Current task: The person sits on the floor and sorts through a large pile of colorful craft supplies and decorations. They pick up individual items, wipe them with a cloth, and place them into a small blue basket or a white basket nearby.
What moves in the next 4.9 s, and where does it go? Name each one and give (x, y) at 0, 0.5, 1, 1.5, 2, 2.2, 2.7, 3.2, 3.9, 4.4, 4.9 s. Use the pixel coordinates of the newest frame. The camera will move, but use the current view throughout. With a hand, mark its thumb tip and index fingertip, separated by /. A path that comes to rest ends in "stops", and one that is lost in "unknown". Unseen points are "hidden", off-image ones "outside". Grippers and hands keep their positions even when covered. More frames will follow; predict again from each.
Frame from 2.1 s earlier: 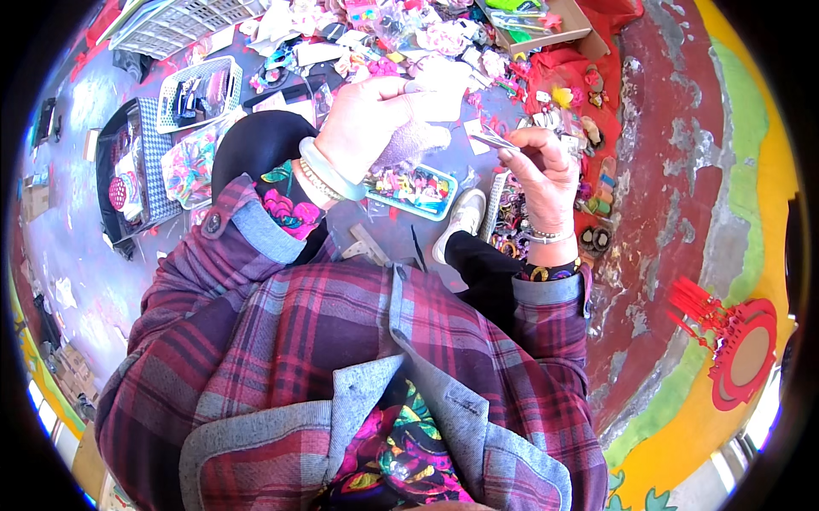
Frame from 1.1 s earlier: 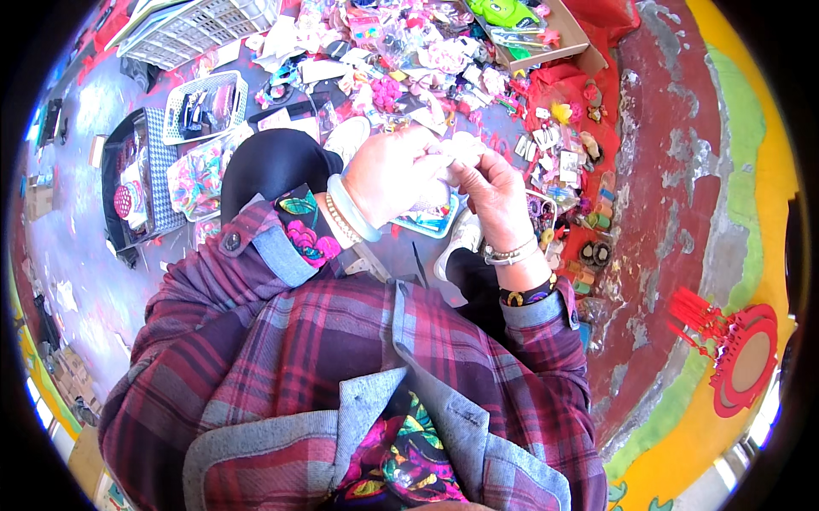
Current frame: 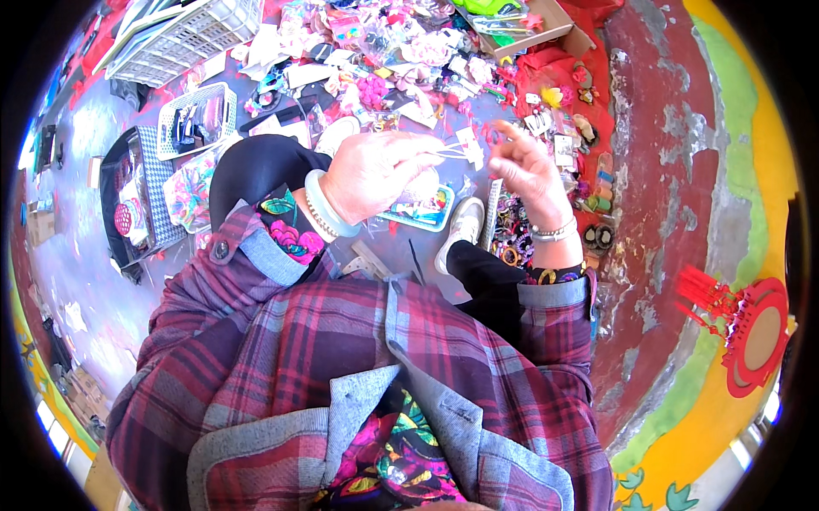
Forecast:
lavender cloth: (420, 187) (415, 200) (402, 217) (396, 206) (414, 201) (407, 197) (398, 220) (380, 249) (321, 175) (310, 112) (321, 116)
slim pale pink hair clips: (445, 151) (443, 161) (444, 180) (450, 171) (455, 162) (442, 159) (448, 179) (426, 214) hidden hidden hidden
pink scrunchie with white tag: hidden hidden hidden hidden hidden hidden hidden (432, 59) (432, 59) (432, 59) (421, 102)
left hand: (430, 160)/(437, 147) (429, 167)/(428, 166) (433, 179)/(434, 184) (414, 180)/(417, 162) (436, 167)/(438, 171) (428, 166)/(426, 166) (433, 187)/(438, 192) (404, 244)/(390, 237) (337, 123)/(346, 123) (301, 91)/(314, 89) (314, 94)/(324, 96)
right hand: (493, 158)/(497, 130) (455, 171)/(458, 166) (462, 186)/(454, 189) (470, 177)/(471, 117) (454, 174)/(457, 112) (458, 167)/(459, 159) (469, 166)/(455, 180) (432, 207)/(433, 212) (420, 136)/(427, 123) (411, 89)/(414, 90) (440, 104)/(437, 99)

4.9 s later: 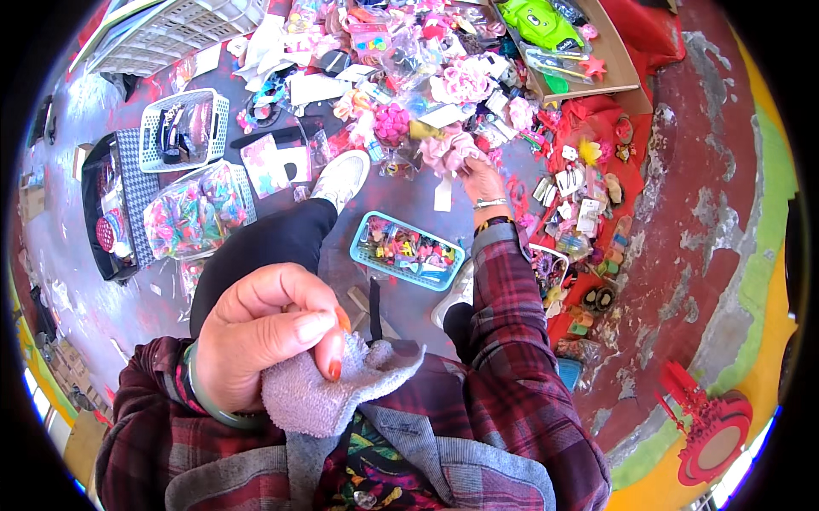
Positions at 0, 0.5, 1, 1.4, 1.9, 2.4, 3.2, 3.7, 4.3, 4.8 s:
lavender cloth: (330, 386) (379, 365) (394, 390) (399, 388) (387, 378) (379, 367) (366, 349) (373, 339) (368, 344) (371, 358)
pink scrunchie with white tag: (448, 151) (453, 87) (476, 112) (470, 113) (472, 119) (600, 162) (603, 175) stops
light pink fabric flower: (521, 112) (521, 112) (521, 112) (521, 112) (521, 112) (521, 112) (545, 115) (474, 116) (511, 149) (598, 207)
left hand: (311, 319)/(327, 319) (353, 309)/(368, 306) (364, 336)/(375, 330) (379, 335)/(393, 330) (362, 325)/(374, 323) unknown
right hand: (469, 156)/(467, 148) (462, 92)/(473, 84) (486, 127)/(494, 123) (490, 118)/(489, 113) (495, 125)/(499, 123) (595, 177)/(594, 175) (533, 124)/(537, 127) (473, 109)/(482, 82) (520, 155)/(526, 145) (610, 209)/(610, 208)

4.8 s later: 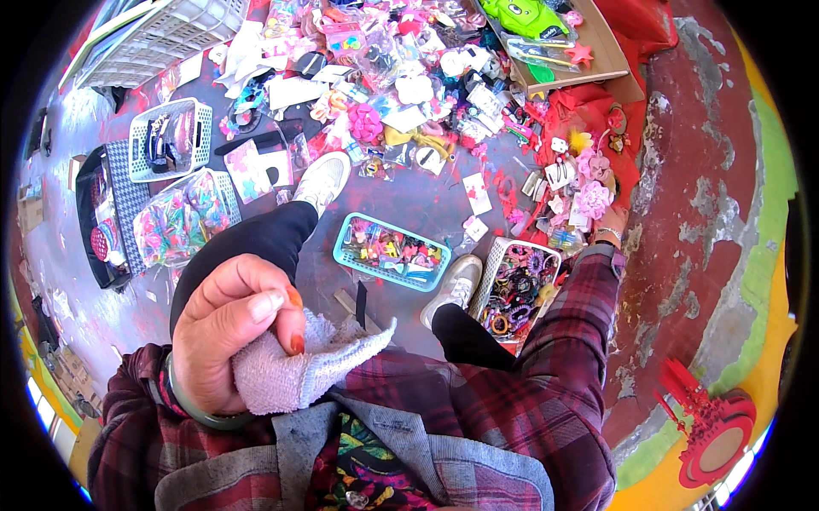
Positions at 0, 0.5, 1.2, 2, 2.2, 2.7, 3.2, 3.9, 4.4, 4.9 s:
lavender cloth: (303, 365) (279, 356) (306, 369) (307, 372) (310, 379) (326, 413) (336, 408) (318, 396) (310, 378) (303, 365)
clear packet with pink ornament: hidden (475, 128) (499, 159) (476, 141) (445, 146) (479, 177) (478, 172) (516, 177) (536, 178) hidden
left hand: (256, 293)/(277, 292) (233, 288)/(250, 280) (259, 300)/(281, 291) (254, 299)/(277, 300) (249, 306)/(273, 311) (278, 346)/(302, 344) (296, 340)/(316, 338) (275, 325)/(298, 319) (260, 309)/(281, 307) (254, 299)/(274, 304)
right hand: (606, 201)/(606, 199) (472, 132)/(487, 124) (504, 164)/(509, 158) (484, 147)/(485, 140) (456, 156)/(457, 142) (472, 182)/(480, 172) (480, 179)/(479, 172) (519, 181)/(518, 182) (547, 192)/(550, 194) (481, 164)/(488, 163)

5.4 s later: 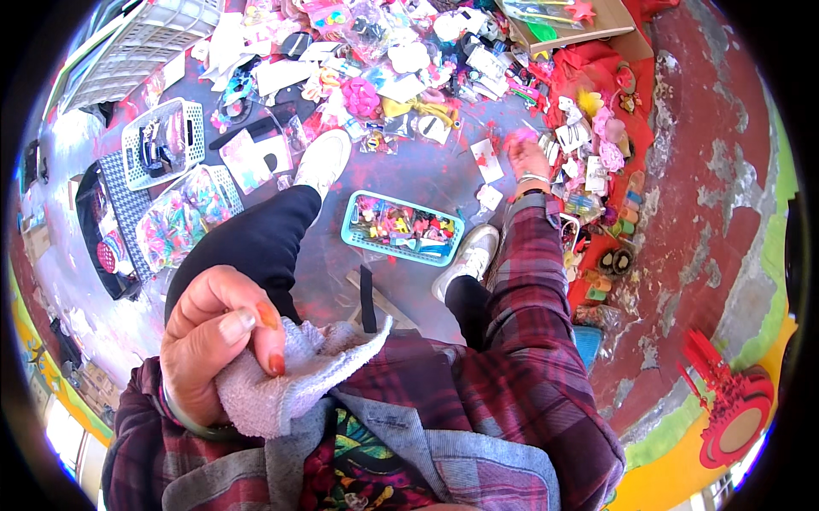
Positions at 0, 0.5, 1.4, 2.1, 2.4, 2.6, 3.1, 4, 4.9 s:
lavender cloth: (294, 381) (296, 376) (325, 342) (387, 362) (441, 343) (467, 333) (400, 373) (313, 247) (379, 311)
yellow hair tie with eyes: (439, 112) (437, 112) (505, 409) (474, 483) (579, 377) (585, 384) (312, 452) (379, 400) (396, 439)
left hand: (233, 315)/(254, 313) (238, 317)/(256, 311) (260, 308)/(302, 264) (353, 380)/(421, 314) (292, 280)/(333, 220) (333, 244)/(351, 206) (426, 377)/(450, 366) (364, 246)/(361, 217) (377, 293)/(421, 298)
right hand: (532, 138)/(528, 137) (457, 126)/(460, 121) (522, 149)/(518, 135) (467, 355)/(475, 326) (571, 378)/(568, 371) (594, 384)/(597, 368) (335, 417)/(341, 409) (400, 435)/(399, 422) (438, 343)/(432, 323)

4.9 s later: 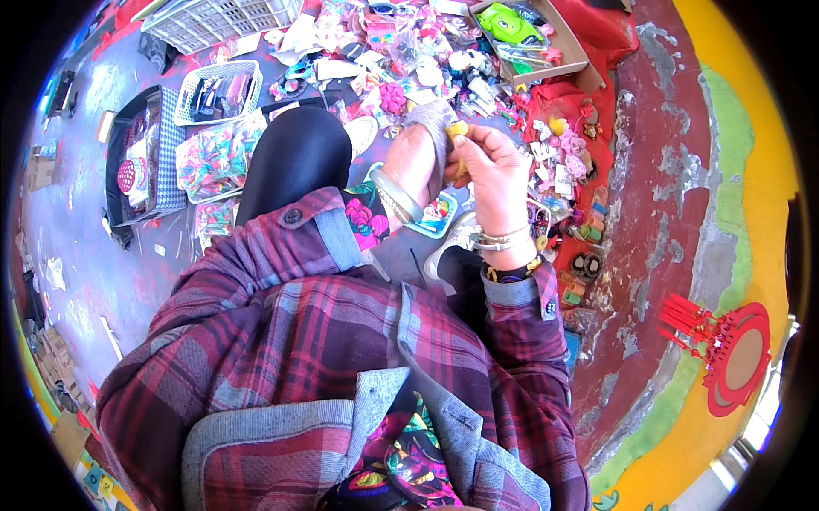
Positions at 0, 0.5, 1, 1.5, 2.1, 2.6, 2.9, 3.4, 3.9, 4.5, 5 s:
lavender cloth: (433, 132) (445, 134) (440, 127) (454, 130) (462, 128) (446, 137) (444, 138) (446, 149) (440, 144) (416, 117) (396, 84)
yellow hair tie with eyes: (458, 143) (475, 158) (472, 140) (475, 153) (477, 182) (484, 159) (500, 144) (566, 148) (542, 259) (508, 256) (508, 256)
left hand: (437, 112)/(459, 122) (454, 115)/(483, 121) (440, 107)/(462, 102) (445, 114)/(476, 115) (467, 125)/(481, 120) (451, 114)/(475, 116) (459, 128)/(470, 118) (441, 116)/(463, 125) (425, 101)/(453, 109) (405, 75)/(443, 88) (381, 46)/(407, 67)
right hand: (470, 137)/(466, 130) (497, 138)/(493, 133) (478, 146)/(480, 128) (498, 145)/(498, 122) (478, 152)/(482, 135) (498, 141)/(495, 124) (523, 133)/(518, 128) (584, 152)/(591, 145) (548, 263)/(548, 261) (550, 201)/(552, 199) (459, 115)/(470, 111)

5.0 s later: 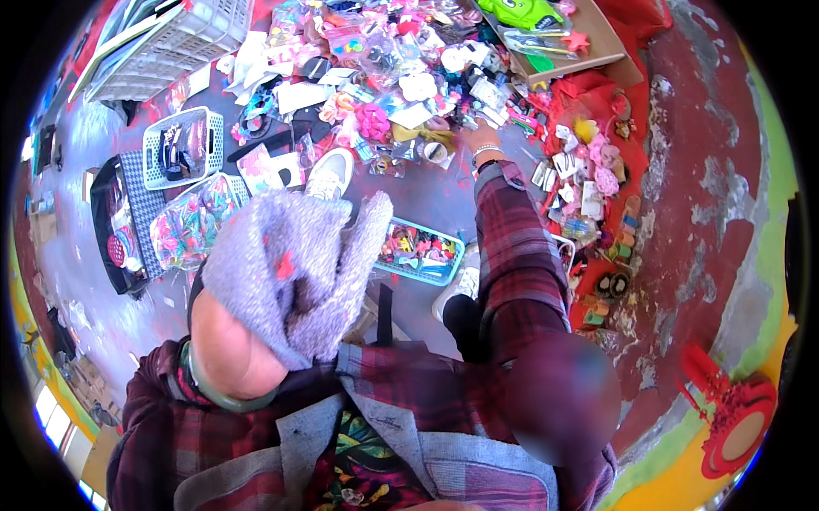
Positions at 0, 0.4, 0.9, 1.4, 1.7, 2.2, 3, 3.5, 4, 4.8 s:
lavender cloth: (297, 271) (286, 264) (295, 301) (342, 285) (431, 344) (415, 303) (399, 310) (415, 323) (437, 319) (364, 306)
pink flower hair clip: hidden (463, 133) (503, 146) (578, 184) (557, 304) (570, 274) (674, 323) (603, 333) (537, 338) (507, 286)
dark metal hair clip: hidden hidden hidden (562, 148) (515, 312) (491, 253) (487, 260) (514, 283) (503, 303) (478, 261)
left hand: (246, 214)/(323, 193) (242, 210)/(311, 200) (254, 253)/(313, 230) (346, 270)/(345, 214) (461, 340)/(479, 296) (456, 247)/(477, 240) (445, 261)/(454, 264) (471, 285)/(473, 287) (470, 302)/(505, 282) (415, 250)/(423, 246)
right hand: (462, 128)/(477, 119) (471, 136)/(474, 140) (510, 163)/(502, 159) (579, 203)/(548, 187) (566, 323)/(522, 290) (566, 300)/(536, 250) (689, 322)/(689, 315) (640, 316)/(622, 321) (561, 324)/(536, 315) (509, 281)/(498, 281)

